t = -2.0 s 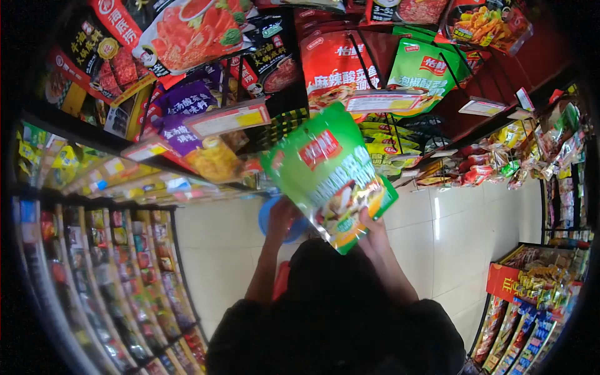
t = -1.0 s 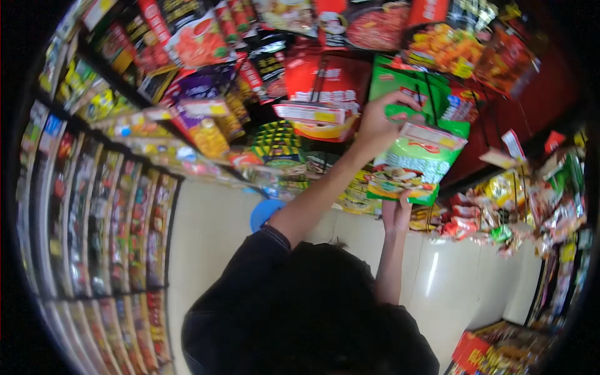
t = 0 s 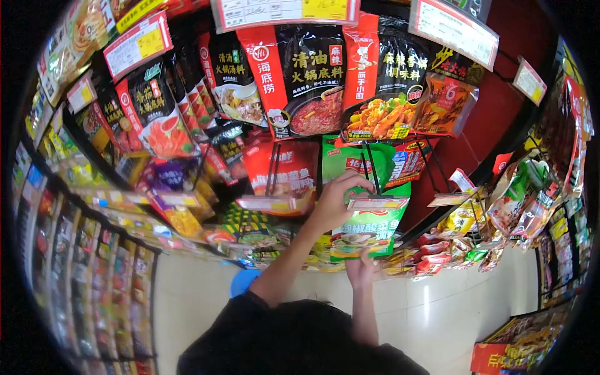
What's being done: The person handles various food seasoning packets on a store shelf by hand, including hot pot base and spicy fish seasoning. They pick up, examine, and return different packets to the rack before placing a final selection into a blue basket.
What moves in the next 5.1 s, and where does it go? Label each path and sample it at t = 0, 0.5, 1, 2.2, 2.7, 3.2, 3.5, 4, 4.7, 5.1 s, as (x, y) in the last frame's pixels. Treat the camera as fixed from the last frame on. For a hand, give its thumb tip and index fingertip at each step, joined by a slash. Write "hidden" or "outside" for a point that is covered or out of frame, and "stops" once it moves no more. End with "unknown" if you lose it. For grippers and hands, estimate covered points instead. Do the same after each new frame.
green pickled fish seasoning packet: (369, 221) (370, 223) (370, 219) (368, 222) (371, 221) (371, 222) (371, 222) (362, 188) (326, 184) (326, 184)
left hand: (366, 201)/(368, 189) (365, 197)/(363, 185) (364, 189)/(365, 181) (368, 198)/(366, 184) (372, 201)/(370, 182) (368, 202)/(369, 188) (363, 199)/(367, 188) (357, 156)/(359, 151) (231, 195)/(218, 186) (240, 188)/(235, 192)
right hand: (367, 250)/(365, 231) (366, 251)/(367, 235) (366, 248)/(365, 231) (368, 251)/(367, 233) (370, 250)/(370, 234) (371, 250)/(370, 234) (370, 251)/(369, 236) (352, 246)/(348, 239) (324, 263)/(318, 262) (305, 277)/(300, 276)

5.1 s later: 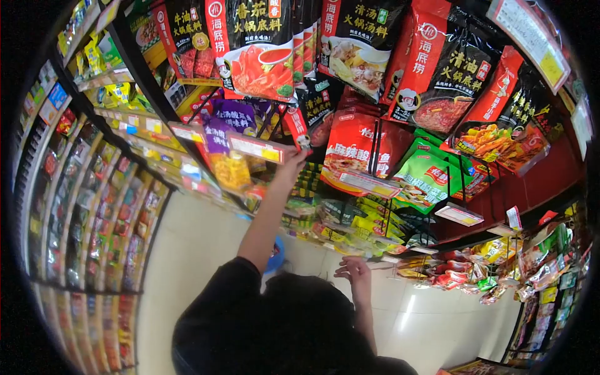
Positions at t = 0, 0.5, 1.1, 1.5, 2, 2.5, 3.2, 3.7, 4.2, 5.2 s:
black and red spicy clear-oil hot pot packet: (313, 114) (308, 124) (271, 199) (306, 253) (417, 238) (473, 126) (466, 106) (466, 114) (460, 103) (453, 88)
left hand: (305, 150)/(296, 152) (310, 156)/(298, 148) (256, 235)/(257, 224) (281, 283)/(282, 266) (377, 282)/(382, 251) (370, 275)/(377, 258) (364, 270)/(368, 258) (359, 272)/(364, 261) (355, 271)/(360, 260) (298, 128)/(304, 130)
right hand: (350, 262)/(344, 259) (344, 261)/(339, 258) (343, 260)/(339, 256) (364, 270)/(366, 251) (433, 237)/(455, 209) (507, 98)/(527, 72) (501, 82)/(521, 60) (505, 88)/(524, 60) (488, 74)/(502, 50) (400, 291)/(394, 284)

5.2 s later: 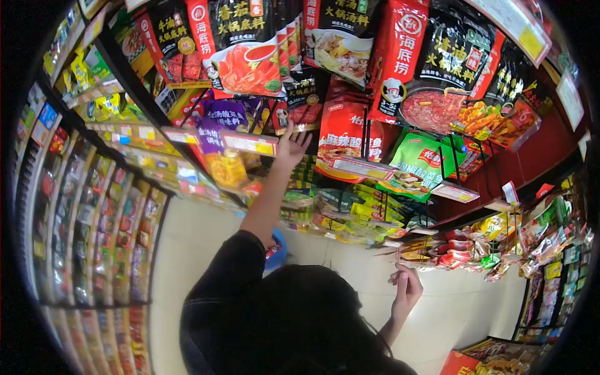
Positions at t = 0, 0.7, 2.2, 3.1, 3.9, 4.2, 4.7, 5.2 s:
black and red beef tallow hot pot packet: (300, 101) (272, 166) (124, 89) (157, 57) (173, 55) stops
black and red spicy clear-oil hot pot packet: hidden hidden hidden hidden (286, 111) (286, 117) (290, 115) (280, 125)
left hand: (289, 121)/(295, 123) (261, 202)/(270, 198) (140, 118)/(160, 107) (144, 114)/(158, 102) (229, 242)/(232, 242) (224, 251)/(228, 251) (228, 255)/(231, 254) (231, 256)/(234, 255)
right hand: (403, 273)/(397, 266) (381, 254)/(375, 250) (112, 41)/(110, 27) (158, 16)/(150, 3) (295, 148)/(296, 141) (305, 116)/(301, 115) (307, 117)/(298, 116) (287, 152)/(282, 150)

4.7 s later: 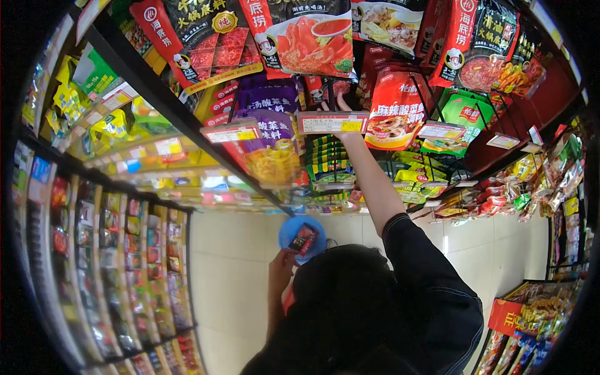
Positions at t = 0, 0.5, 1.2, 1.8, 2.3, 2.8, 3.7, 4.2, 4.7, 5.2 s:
black and red spicy clear-oil hot pot packet: (328, 94) (329, 105) (350, 168) (357, 183) (363, 220) (423, 186) (495, 69) (484, 50) (492, 48) (492, 48)
left hand: (292, 255)/(295, 254) (296, 256)/(298, 254) (286, 195)/(296, 186) (322, 147)/(322, 143) (334, 207)/(330, 201) (435, 143)/(421, 131) outside outside (362, 167)/(366, 164) (330, 83)/(326, 85)
right hand: (343, 93)/(329, 95) (335, 132)/(328, 132) (375, 198)/(365, 195) (378, 218)/(371, 211) (384, 244)/(376, 232) (436, 246)/(424, 215) (514, 124)/(491, 119) (519, 200)/(502, 184) (472, 211)/(464, 209) (477, 231)/(471, 227)

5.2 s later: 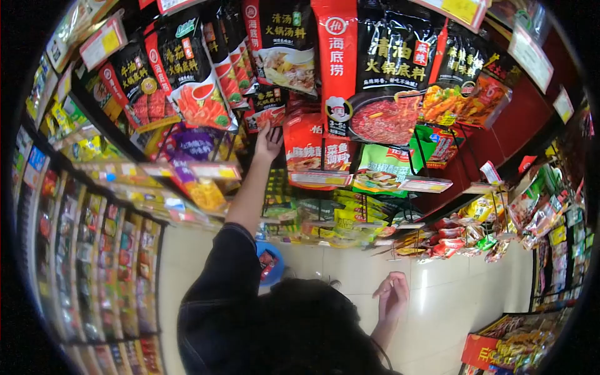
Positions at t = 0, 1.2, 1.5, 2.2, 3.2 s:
black and red tomato hot pot packet: (265, 109) (275, 245) (270, 261) (152, 150) (153, 94)
left hand: (267, 122)/(270, 123) (276, 290)/(275, 271) (281, 303)/(282, 285) (255, 275)/(258, 265) (253, 280)/(257, 277)
right hand: (398, 280)/(391, 275) (337, 252)/(336, 234) (272, 271)/(279, 228) (143, 122)/(131, 83) (172, 90)/(160, 60)

